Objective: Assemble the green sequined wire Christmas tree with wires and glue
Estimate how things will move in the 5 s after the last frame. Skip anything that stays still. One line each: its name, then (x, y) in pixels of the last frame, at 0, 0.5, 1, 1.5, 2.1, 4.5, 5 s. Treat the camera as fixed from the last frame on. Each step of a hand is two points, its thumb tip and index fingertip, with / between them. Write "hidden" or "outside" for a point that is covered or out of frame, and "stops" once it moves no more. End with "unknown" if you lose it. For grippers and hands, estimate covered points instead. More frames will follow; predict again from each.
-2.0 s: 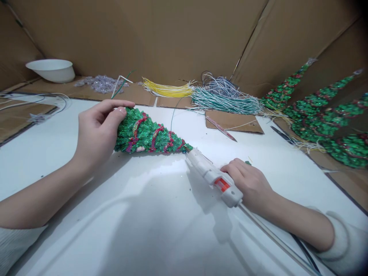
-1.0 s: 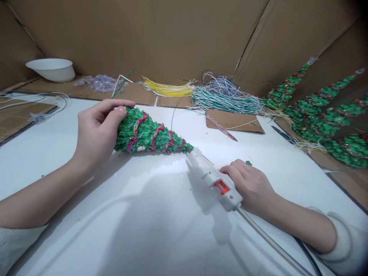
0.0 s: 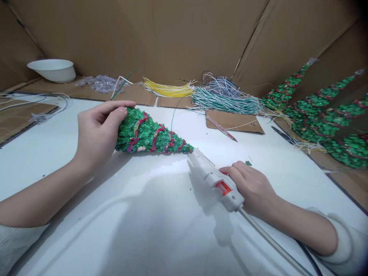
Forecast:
white hot glue gun with orange trigger: (219, 182) (276, 133) (288, 144) (287, 150) (289, 159) stops
left hand: (125, 111)/(136, 106) (129, 107)/(138, 105) (130, 106)/(137, 101) (128, 110)/(135, 102) (130, 105)/(146, 100) unknown
right hand: (226, 181)/(222, 177) (259, 142)/(266, 153) (272, 146)/(287, 161) (277, 150)/(288, 168) (193, 169)/(195, 149) (180, 166)/(186, 162) (182, 172)/(184, 162)

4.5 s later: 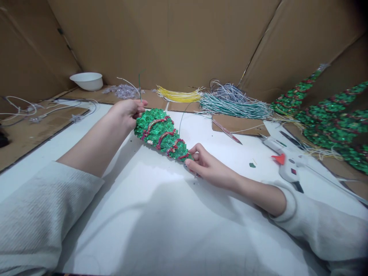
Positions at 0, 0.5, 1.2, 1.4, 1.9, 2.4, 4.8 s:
green sequined Christmas tree with star: (162, 135) (162, 136) (163, 139) (163, 140) (165, 140) (164, 137) (167, 141)
pink pointed tweezers: (227, 132) (227, 132) (224, 131) (225, 131) (233, 143) (212, 174) (221, 179)
right hand: (185, 161)/(190, 158) (187, 167)/(189, 158) (226, 135)/(229, 137) (231, 135)/(229, 136) (213, 156)/(204, 155) (200, 176)/(195, 173) (203, 168)/(189, 165)

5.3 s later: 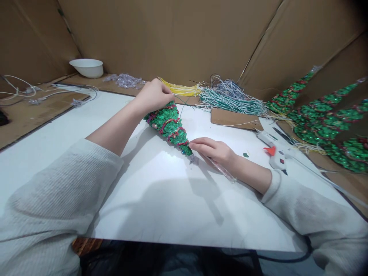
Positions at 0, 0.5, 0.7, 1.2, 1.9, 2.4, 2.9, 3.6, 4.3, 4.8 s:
pink pointed tweezers: (214, 163) (220, 157) (218, 160) (214, 166) (209, 172) (208, 171) (213, 167) (215, 158) stops
right hand: (201, 152)/(188, 150) (199, 154)/(193, 153) (198, 155)/(191, 155) (198, 155)/(190, 156) (197, 155)/(191, 157) (198, 154)/(190, 155) (201, 153)/(194, 156) (199, 148)/(196, 152) stops

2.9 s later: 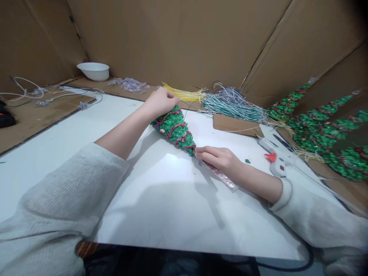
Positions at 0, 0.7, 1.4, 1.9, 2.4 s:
pink pointed tweezers: (216, 172) (218, 163) (217, 163) (216, 163) (220, 160)

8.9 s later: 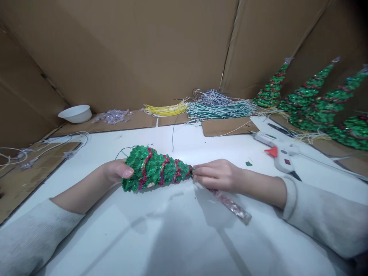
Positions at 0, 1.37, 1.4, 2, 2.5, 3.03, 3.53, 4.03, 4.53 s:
pink pointed tweezers: (224, 199) (215, 151) (214, 154) (214, 157) stops
right hand: (200, 180)/(200, 183) (218, 162)/(214, 154) (218, 163)/(214, 154) (192, 197)/(194, 184) (196, 186)/(197, 185) (196, 186)/(198, 184) (197, 185)/(197, 184) (195, 187)/(196, 184) (200, 175)/(201, 173)

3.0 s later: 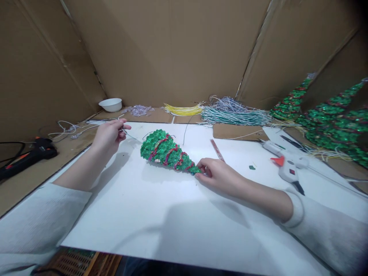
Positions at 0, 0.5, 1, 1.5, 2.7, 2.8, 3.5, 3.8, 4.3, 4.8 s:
green sequined Christmas tree with star: (166, 152) (165, 152) (165, 152) (170, 148) (181, 125) (179, 128) (178, 135) stops
pink pointed tweezers: (217, 150) (217, 150) (217, 150) (217, 150) (217, 150) (217, 150) (217, 150) (217, 150) (215, 151) (232, 93)
left hand: (125, 123)/(127, 121) (113, 117)/(117, 120) (124, 116)/(124, 116) (157, 134)/(161, 141) (189, 136)/(178, 117) (188, 137)/(178, 120) (184, 138)/(176, 125) (188, 140)/(172, 130) (185, 138)/(177, 124) (186, 138)/(177, 126)
right hand: (199, 174)/(200, 174) (199, 174)/(200, 174) (198, 175)/(199, 174) (203, 164)/(205, 163) (166, 88)/(175, 83) (165, 94)/(173, 89) (176, 105)/(177, 102) (194, 111)/(199, 116) (217, 152)/(224, 158) (227, 116)/(230, 115)

